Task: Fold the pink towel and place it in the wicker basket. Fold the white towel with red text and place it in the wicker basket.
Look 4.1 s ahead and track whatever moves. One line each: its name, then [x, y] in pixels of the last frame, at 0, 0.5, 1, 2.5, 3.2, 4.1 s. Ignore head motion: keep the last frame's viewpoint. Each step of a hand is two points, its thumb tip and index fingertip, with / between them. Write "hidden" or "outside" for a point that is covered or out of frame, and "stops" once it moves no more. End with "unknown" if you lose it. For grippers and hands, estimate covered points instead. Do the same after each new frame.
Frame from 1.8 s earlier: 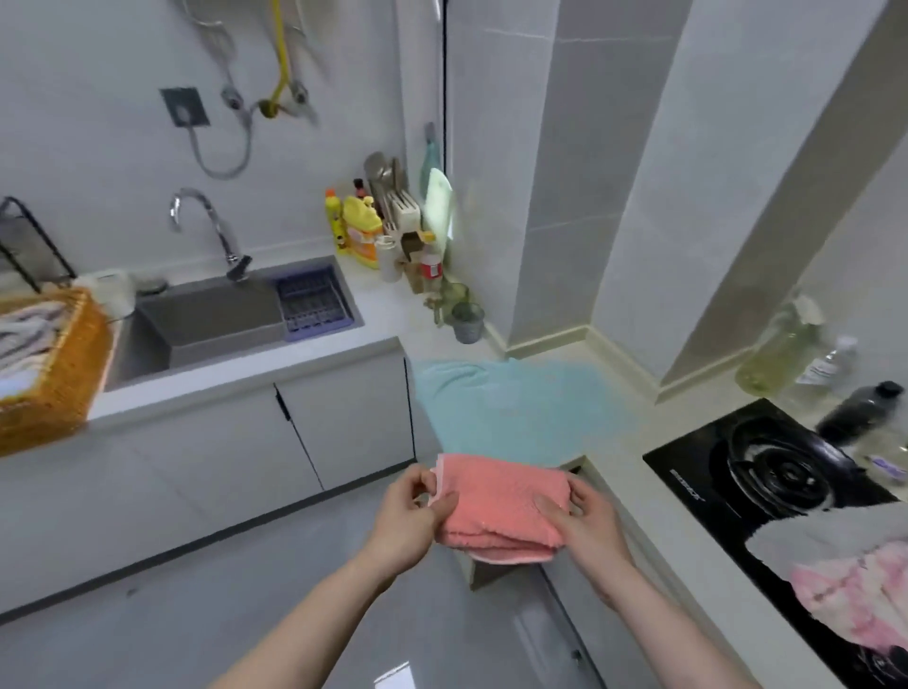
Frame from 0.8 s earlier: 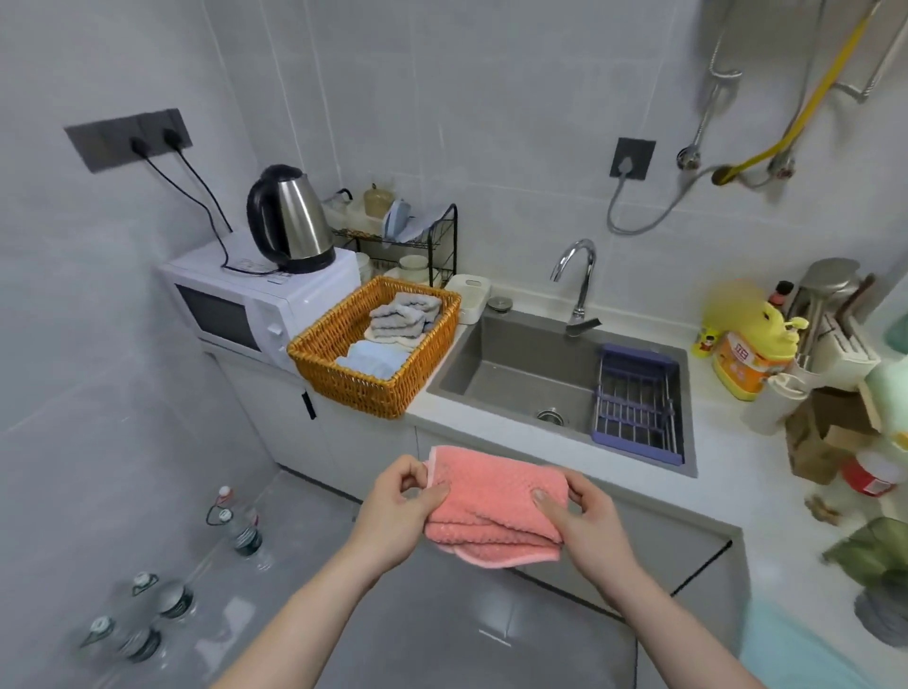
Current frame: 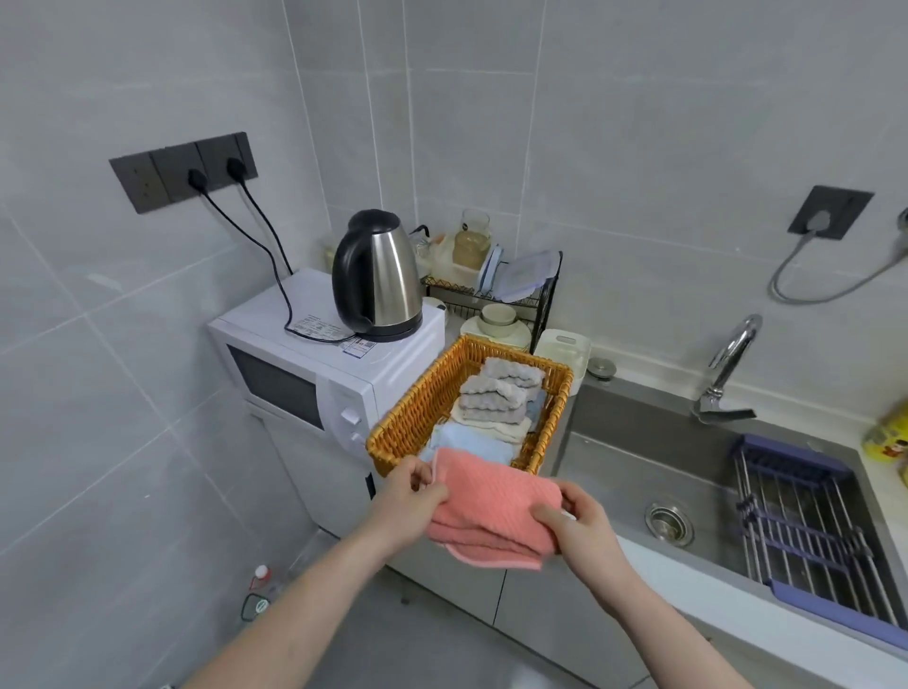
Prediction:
coral pink towel: [492, 507] [485, 407] [487, 402] [468, 375] [514, 446] hidden
left hand: [443, 491]/[430, 487] [461, 406]/[442, 397] [465, 408]/[443, 388] [469, 423]/[489, 404] outside unknown
right hand: [535, 509]/[530, 486] [512, 421]/[523, 409] [510, 419]/[514, 403] [512, 449]/[522, 424] outside unknown

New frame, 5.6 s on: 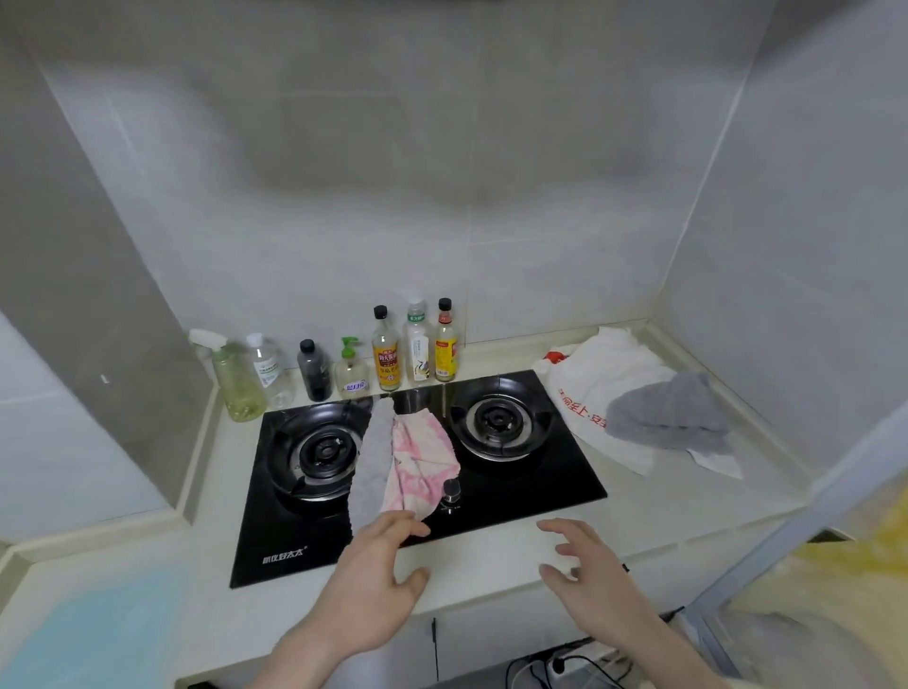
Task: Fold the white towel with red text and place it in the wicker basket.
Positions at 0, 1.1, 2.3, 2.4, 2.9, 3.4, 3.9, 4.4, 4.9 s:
white towel with red text: [603, 395] [617, 390] [628, 314] [618, 318] [577, 317] [579, 295] [592, 300] [627, 320] [557, 367]
left hand: [427, 570]/[431, 531] [548, 463]/[541, 438] [665, 259]/[614, 231] [669, 271]/[611, 239] [538, 220]/[551, 219] [639, 221]/[595, 146] [635, 216]/[623, 195] [618, 252]/[623, 220] [458, 246]/[455, 253]
right hand: [543, 561]/[535, 525] [630, 470]/[629, 458] [691, 133]/[692, 123] [683, 145]/[687, 132] [691, 184]/[709, 159] [742, 104]/[742, 84] [789, 41]/[789, 47] [701, 115]/[691, 130] [657, 180]/[660, 212]

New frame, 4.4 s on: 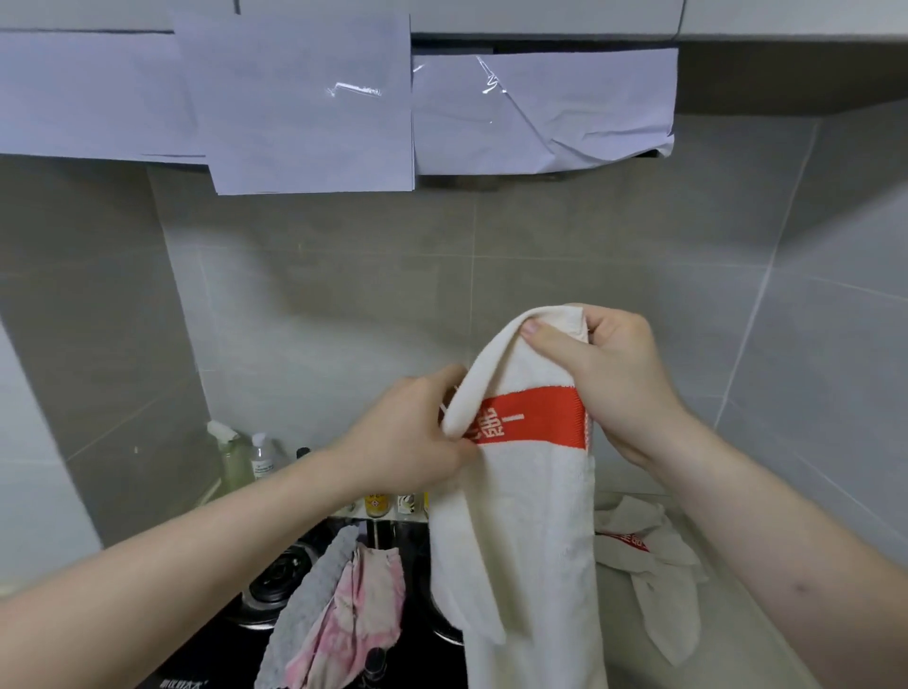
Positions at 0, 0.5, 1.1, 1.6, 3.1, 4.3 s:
white towel with red text: [528, 511] [491, 542] [467, 558] [450, 648] [455, 661] [450, 658]
left hand: [466, 441]/[476, 408] [381, 395]/[382, 401] [388, 386]/[398, 391] [375, 569]/[387, 567] [390, 580]/[400, 559] [394, 556]/[402, 551]
right hand: [529, 323]/[520, 335] [587, 361]/[602, 392] [572, 386]/[569, 390] [573, 573]/[570, 573] [532, 606]/[543, 580] [533, 576]/[530, 583]

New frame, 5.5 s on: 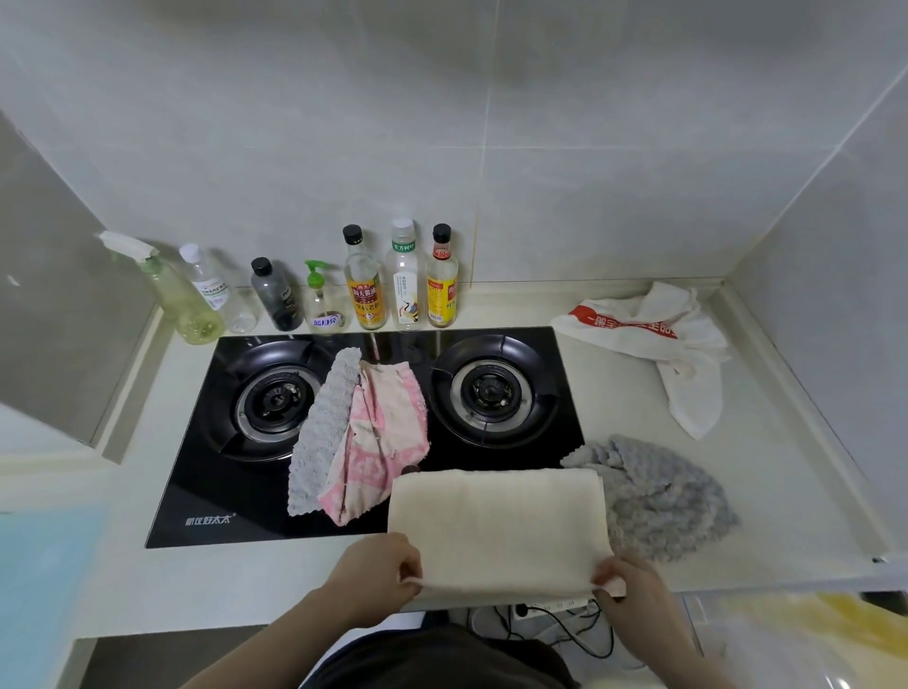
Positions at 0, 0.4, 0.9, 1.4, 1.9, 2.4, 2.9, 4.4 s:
white towel with red text: [499, 533] [500, 536] [504, 537] [466, 535] [435, 536] [443, 531] [446, 536] [451, 533]
left hand: [419, 578]/[416, 581] [440, 564]/[444, 543] [431, 573]/[450, 540] [422, 545]/[429, 530] [401, 533]/[408, 496] [406, 500]/[410, 502] [410, 520]/[397, 524] [409, 502]/[408, 481]
right hand: [598, 601]/[599, 594] [592, 559]/[601, 535] [584, 526]/[594, 518] [513, 516]/[508, 480] [446, 531]/[442, 483] [410, 545]/[422, 489] [475, 564]/[468, 528] [489, 500]/[489, 494]

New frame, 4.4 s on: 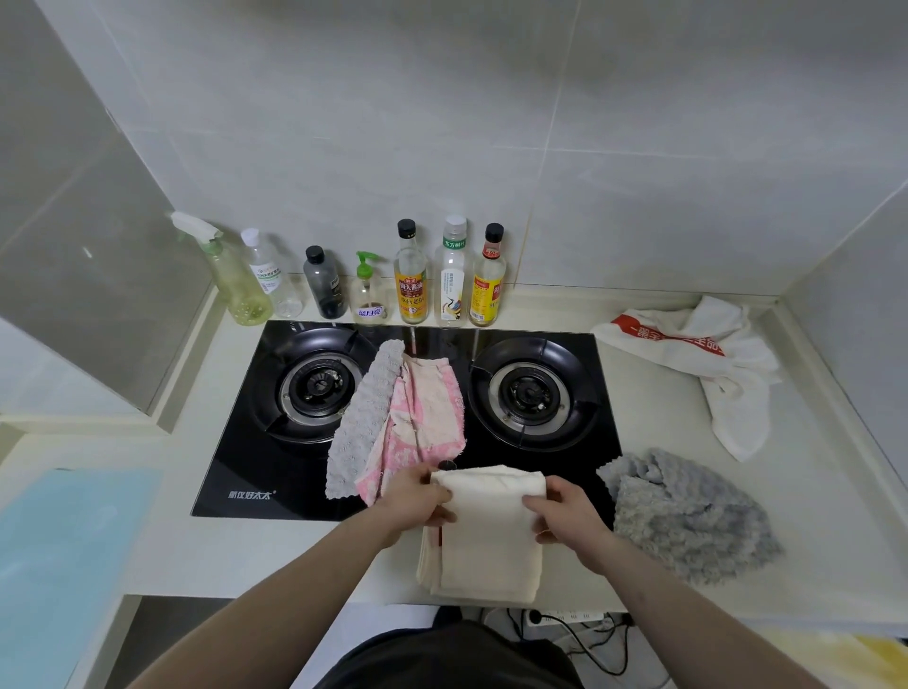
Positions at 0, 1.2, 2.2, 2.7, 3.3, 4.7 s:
white towel with red text: [485, 531] [494, 535] [493, 544] [491, 555] [354, 625] hidden
left hand: [446, 497]/[445, 476] [448, 530]/[460, 515] [454, 544]/[452, 531] [455, 570]/[457, 558] outside unknown
right hand: [525, 502]/[525, 497] [542, 539]/[539, 533] [525, 557]/[544, 521] [537, 571]/[543, 547] [393, 649]/[383, 615] unknown

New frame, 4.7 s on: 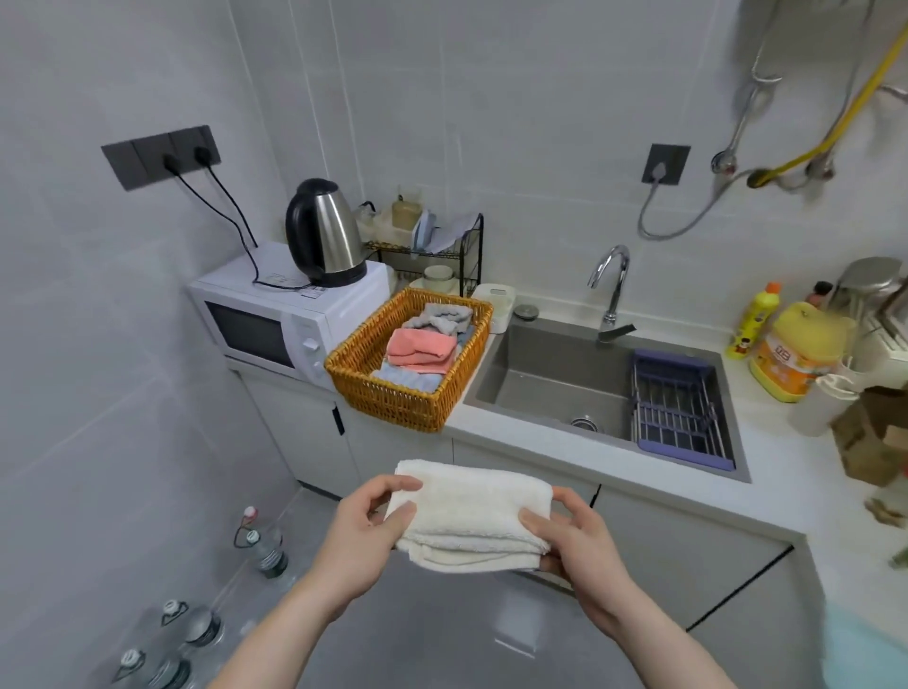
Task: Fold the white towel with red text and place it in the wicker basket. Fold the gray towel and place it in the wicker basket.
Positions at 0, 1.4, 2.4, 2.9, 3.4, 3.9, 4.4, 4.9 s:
white towel with red text: [472, 516] [413, 390] [415, 397] [415, 388] [414, 382] [414, 382] hidden hidden
left hand: [409, 505]/[422, 488] [374, 344]/[375, 340] [388, 362]/[401, 360] [388, 347]/[407, 341] [467, 366]/[489, 358] [597, 560]/[641, 563] outside unknown
right hand: [520, 520]/[526, 503] [420, 358]/[434, 356] [419, 366]/[415, 371] [423, 357]/[427, 350] [508, 406]/[527, 388] outside/[738, 675] outside unknown

